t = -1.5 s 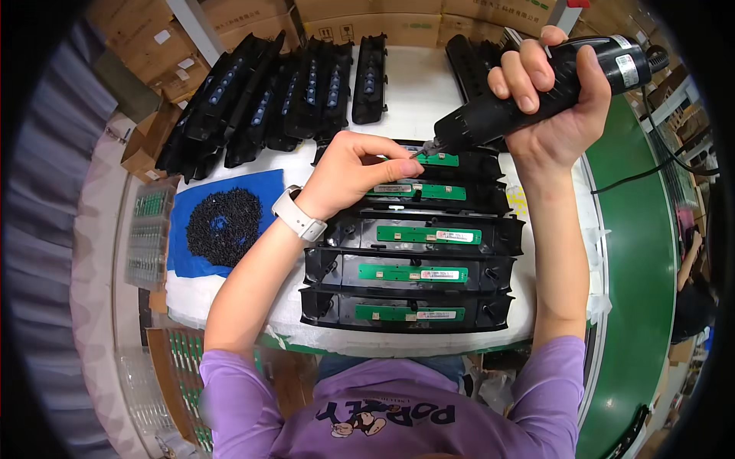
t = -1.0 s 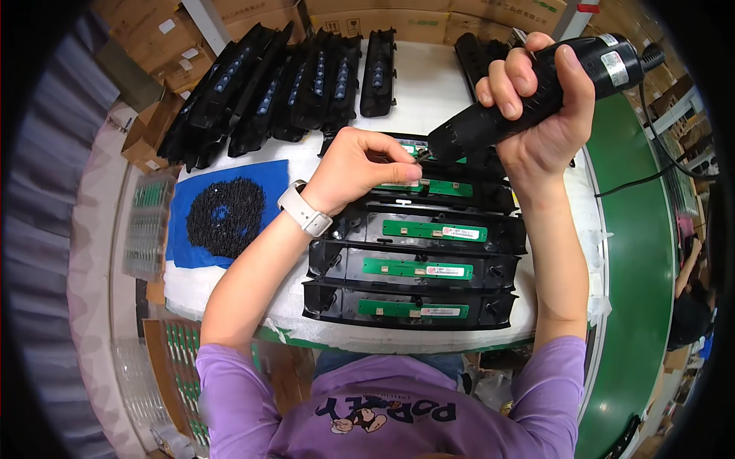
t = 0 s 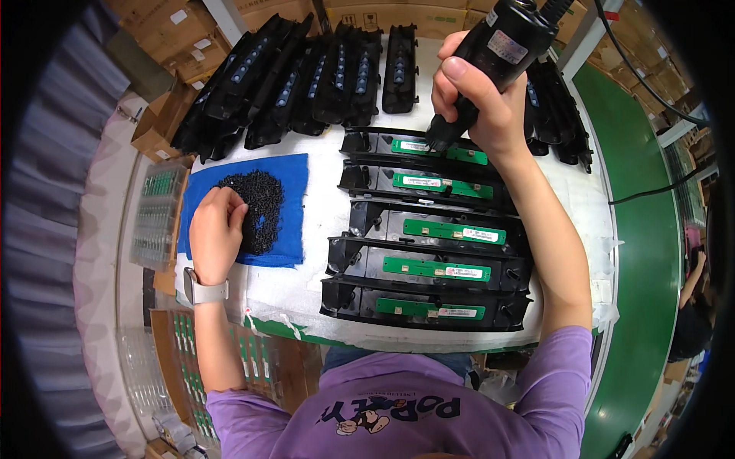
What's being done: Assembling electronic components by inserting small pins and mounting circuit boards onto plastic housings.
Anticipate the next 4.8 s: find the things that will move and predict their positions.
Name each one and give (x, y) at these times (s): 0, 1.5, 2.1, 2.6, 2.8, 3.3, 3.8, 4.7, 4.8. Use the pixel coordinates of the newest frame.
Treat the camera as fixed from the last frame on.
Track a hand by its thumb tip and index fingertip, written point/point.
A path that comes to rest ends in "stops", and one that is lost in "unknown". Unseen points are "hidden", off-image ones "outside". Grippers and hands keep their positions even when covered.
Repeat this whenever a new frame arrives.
black electric screwdriver: (488, 69) (557, 99) (554, 119) (558, 125) (556, 128) (550, 137) (553, 121) (545, 86) (544, 85)
left hand: (245, 210)/(237, 209) (388, 144)/(407, 160) (408, 190)/(422, 200) (411, 194)/(424, 206) (413, 201)/(426, 210) (414, 204)/(425, 211) (410, 197)/(430, 199) (367, 158)/(385, 179) (368, 161)/(384, 178)
right hand: (445, 64)/(440, 55) (598, 77)/(543, 46) (622, 104)/(557, 50) (644, 119)/(584, 56) unknown

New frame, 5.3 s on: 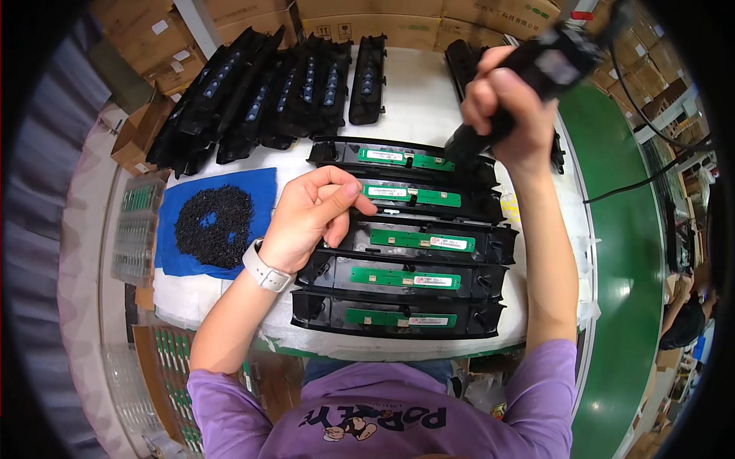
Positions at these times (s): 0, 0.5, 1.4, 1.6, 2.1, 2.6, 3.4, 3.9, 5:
black electric screwdriver: (520, 92) (529, 139) (421, 60) (394, 64) (361, 58) (424, 86) (525, 146) (520, 161) (505, 117)
left hand: (353, 179)/(359, 192) (375, 208)/(375, 214) (276, 147)/(291, 144) (294, 163)/(292, 141) (299, 150)/(316, 148) (304, 148)/(333, 150) (375, 208)/(381, 217) (379, 217)/(385, 220) (395, 231)/(400, 192)
right hand: (500, 74)/(481, 63) (621, 116)/(553, 66) (402, 38)/(388, 42) (364, 57)/(364, 66) (324, 67)/(337, 79) (451, 52)/(387, 43) (597, 107)/(552, 78) (607, 134)/(545, 91) (488, 95)/(460, 84)

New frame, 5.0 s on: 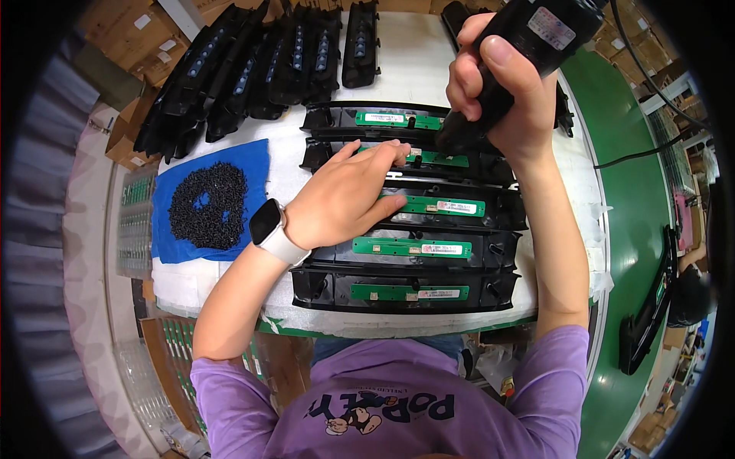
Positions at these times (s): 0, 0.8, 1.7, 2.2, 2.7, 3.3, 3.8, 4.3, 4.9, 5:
black electric screwdriver: (514, 67) (487, 69) (555, 83) (536, 75) (556, 79) (536, 119) (519, 109) (490, 74) (466, 71) (467, 72)
left hand: (398, 198)/(401, 157) (396, 190)/(402, 155) (200, 192)/(196, 194) (195, 165)/(198, 171) (357, 136)/(377, 141) (377, 182)/(389, 185) (366, 186)/(373, 186) (285, 125)/(311, 128) (311, 140)/(331, 139) (314, 138)/(336, 134)
right hand: (494, 42)/(461, 33) (426, 83)/(430, 76) (533, 70)/(481, 42) (500, 62)/(460, 44) unknown

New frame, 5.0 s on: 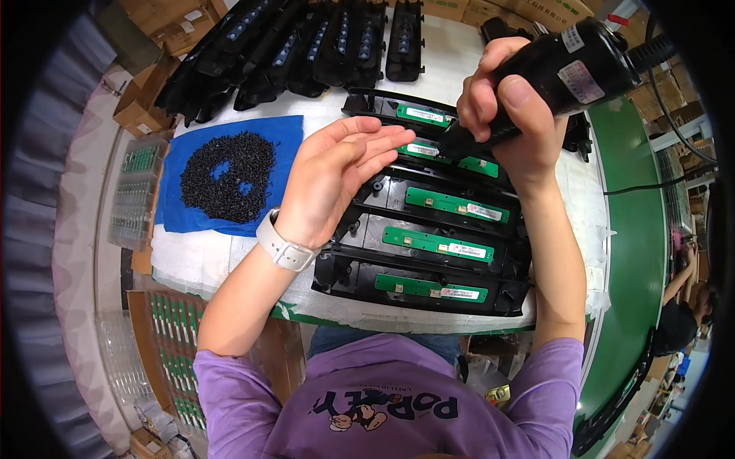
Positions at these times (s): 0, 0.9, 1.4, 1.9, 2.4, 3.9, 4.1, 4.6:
black electric screwdriver: (536, 87) (534, 85) (583, 130) (563, 108) (486, 49) (589, 125) (584, 139) (588, 141)
left hand: (364, 119)/(383, 121) (378, 145)/(388, 148) (410, 176)/(416, 168) (391, 153)/(400, 151) (315, 110)/(327, 96) (402, 146)/(401, 175) (396, 142)/(399, 177) (377, 119)/(403, 170)
right hand: (509, 84)/(481, 58) (487, 80)/(472, 64) (674, 135)/(621, 68) (641, 81)/(592, 42) (441, 32)/(439, 59) (675, 137)/(620, 60) (672, 155)/(614, 69) (665, 153)/(607, 74)

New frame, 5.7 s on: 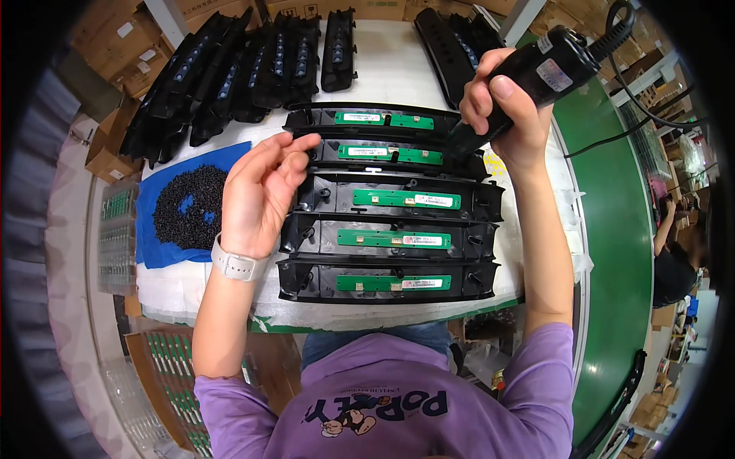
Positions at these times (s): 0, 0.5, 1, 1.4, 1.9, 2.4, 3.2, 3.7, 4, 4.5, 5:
black electric screwdriver: (517, 90) (509, 88) (561, 157) (545, 183) (535, 178) (538, 182) (527, 121) (500, 111) (527, 126) (545, 136) (527, 122)
left hand: (270, 143)/(291, 138) (302, 140)/(319, 164) (369, 199)/(363, 204) (379, 207)/(373, 211) (373, 192)/(372, 220) (373, 186)/(370, 219) (383, 235)/(387, 203) (393, 223)/(385, 207) (375, 217)/(377, 198) (199, 205)/(189, 204) (219, 159)/(235, 158)
right hand: (495, 80)/(478, 66) (474, 83)/(472, 82) (659, 169)/(608, 100) (644, 217)/(595, 128) (651, 195)/(594, 119) (645, 207)/(591, 123) (512, 123)/(476, 98) (455, 113)/(450, 111) (501, 120)/(469, 93) (550, 138)/(497, 100) (549, 114)/(488, 82)

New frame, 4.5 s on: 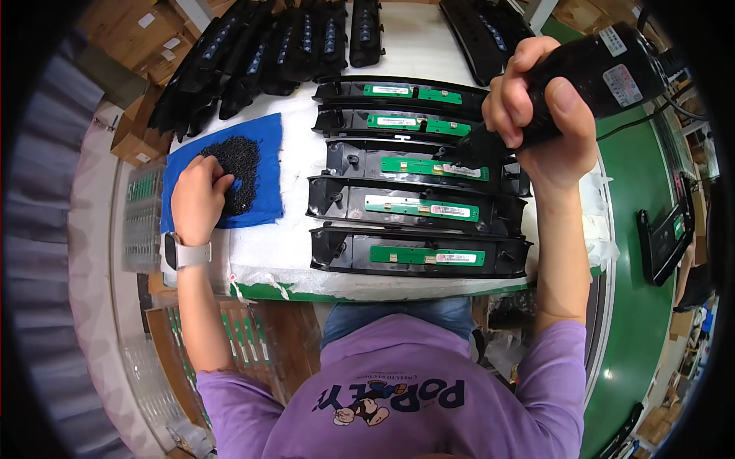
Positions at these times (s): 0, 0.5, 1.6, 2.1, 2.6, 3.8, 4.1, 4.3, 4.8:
black electric screwdriver: (563, 92) (544, 77) (526, 80) (479, 50) (469, 58) (502, 36) (518, 71) (482, 61) (435, 58)
left hand: (228, 176)/(218, 175) (248, 128)/(264, 127) (378, 142)/(386, 136) (345, 126)/(358, 117) (350, 129)/(362, 124) (331, 155)/(331, 149) (357, 151)/(369, 141) (366, 150)/(376, 143) (320, 121)/(334, 109)
right hand: (567, 91)/(515, 60) (564, 68)/(504, 41) (632, 72)/outside (445, 40)/(417, 36) (416, 56)/(422, 55) outside/(453, 7) (599, 38)/outside (564, 9)/outside (394, 67)/(382, 53)

